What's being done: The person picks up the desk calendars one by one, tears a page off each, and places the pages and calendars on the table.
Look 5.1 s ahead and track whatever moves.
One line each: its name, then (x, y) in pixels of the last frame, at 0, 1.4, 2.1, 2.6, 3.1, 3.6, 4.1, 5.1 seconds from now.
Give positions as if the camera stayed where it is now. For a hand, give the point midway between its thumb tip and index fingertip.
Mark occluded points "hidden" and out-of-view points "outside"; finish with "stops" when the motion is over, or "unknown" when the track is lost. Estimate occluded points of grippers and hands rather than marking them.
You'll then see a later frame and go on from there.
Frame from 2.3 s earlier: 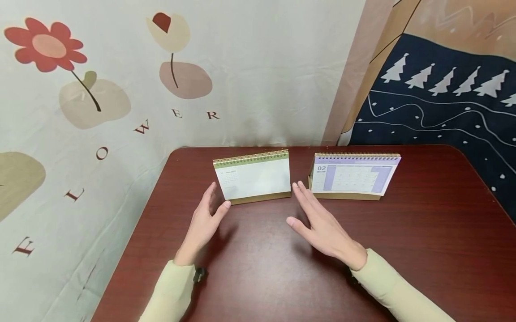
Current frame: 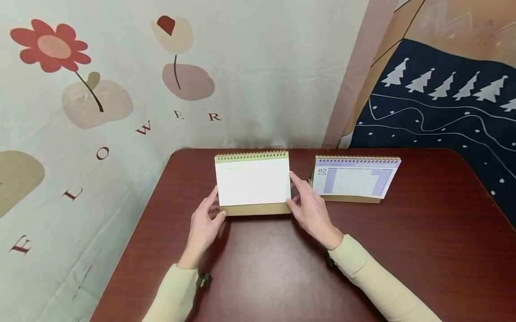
green spiral desk calendar: (253, 184) (265, 177) (265, 177) (259, 177) (263, 180) stops
white calendar page with green edge: (253, 180) (265, 174) (265, 174) (259, 173) (263, 177) stops
left hand: (213, 199) (223, 206) (229, 208) (225, 206) (229, 208) stops
right hand: (282, 187) (302, 180) (303, 178) (298, 179) (272, 195) (251, 198) (240, 198) (244, 198)

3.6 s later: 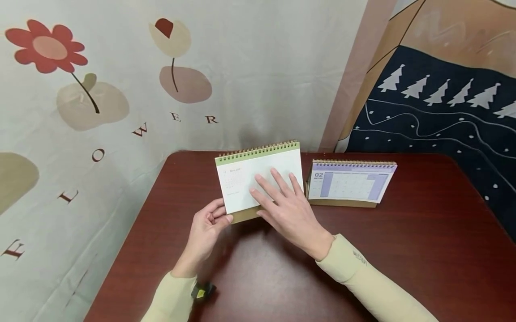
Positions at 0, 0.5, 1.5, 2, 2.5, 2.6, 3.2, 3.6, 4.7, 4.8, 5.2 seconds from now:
right hand: (247, 202) (237, 202) (240, 202) (243, 201) (252, 205) (253, 205) (250, 203) (249, 206) stops

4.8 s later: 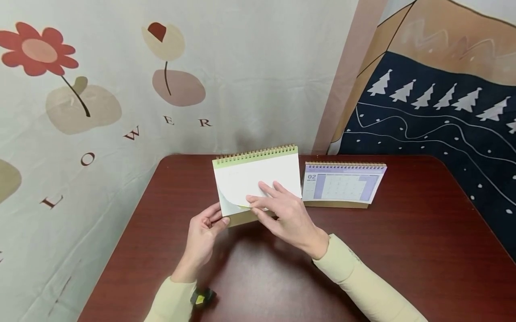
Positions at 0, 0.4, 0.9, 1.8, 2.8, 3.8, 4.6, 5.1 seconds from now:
green spiral desk calendar: (258, 186) (258, 187) (256, 187) (254, 192) (257, 198) (259, 203) (260, 205) (261, 207)
white calendar page with green edge: (258, 178) (258, 178) (255, 174) (262, 174) (270, 169) (280, 167) (283, 166) (287, 165)
left hand: (221, 211) (221, 211) (218, 210) (216, 212) (215, 217) (215, 221) stops
right hand: (245, 209) (246, 210) (245, 202) (266, 173) (277, 154) (281, 141) (282, 138) (283, 135)

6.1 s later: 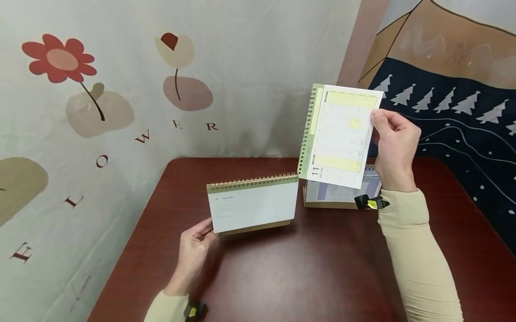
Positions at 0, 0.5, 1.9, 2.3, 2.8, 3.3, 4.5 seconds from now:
green spiral desk calendar: (253, 205) (240, 200) (232, 183) (234, 180) (236, 179) (237, 178) (245, 177)
white calendar page with green edge: (339, 136) hidden (319, 197) (306, 215) (298, 230) (298, 257) (290, 266)
left hand: (211, 226) (199, 223) (197, 207) (200, 204) (202, 202) (203, 202) (209, 196)

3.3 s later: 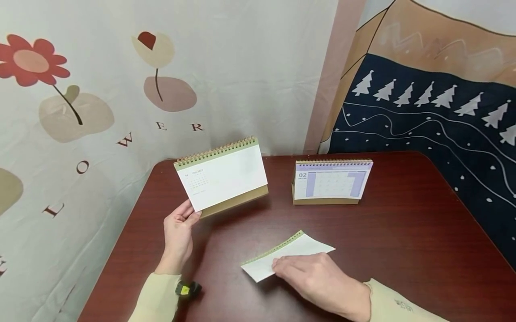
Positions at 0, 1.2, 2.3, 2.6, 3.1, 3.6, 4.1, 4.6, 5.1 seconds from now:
green spiral desk calendar: (223, 178) (232, 177) (237, 174) (236, 174) (234, 178) (231, 183) (232, 188) stops
white calendar page with green edge: (286, 254) (281, 264) stops
left hand: (190, 204) (196, 198) (200, 192) (199, 191) (196, 192) (197, 202) (197, 207) (169, 199) (234, 200)
right hand: (272, 273) (266, 295) (271, 273) (288, 259) (319, 235) (339, 223) (351, 213) (359, 203) (362, 193)

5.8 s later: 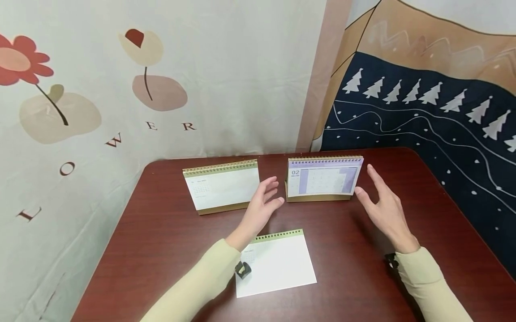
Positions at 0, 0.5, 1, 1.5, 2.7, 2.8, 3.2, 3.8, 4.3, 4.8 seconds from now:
left hand: (272, 188) (276, 182) (277, 184) (280, 184) (281, 185) stops
right hand: (357, 177) (355, 174) (352, 176) (351, 180) (359, 171) (359, 171) (359, 172) (357, 172) (360, 167) (333, 177)

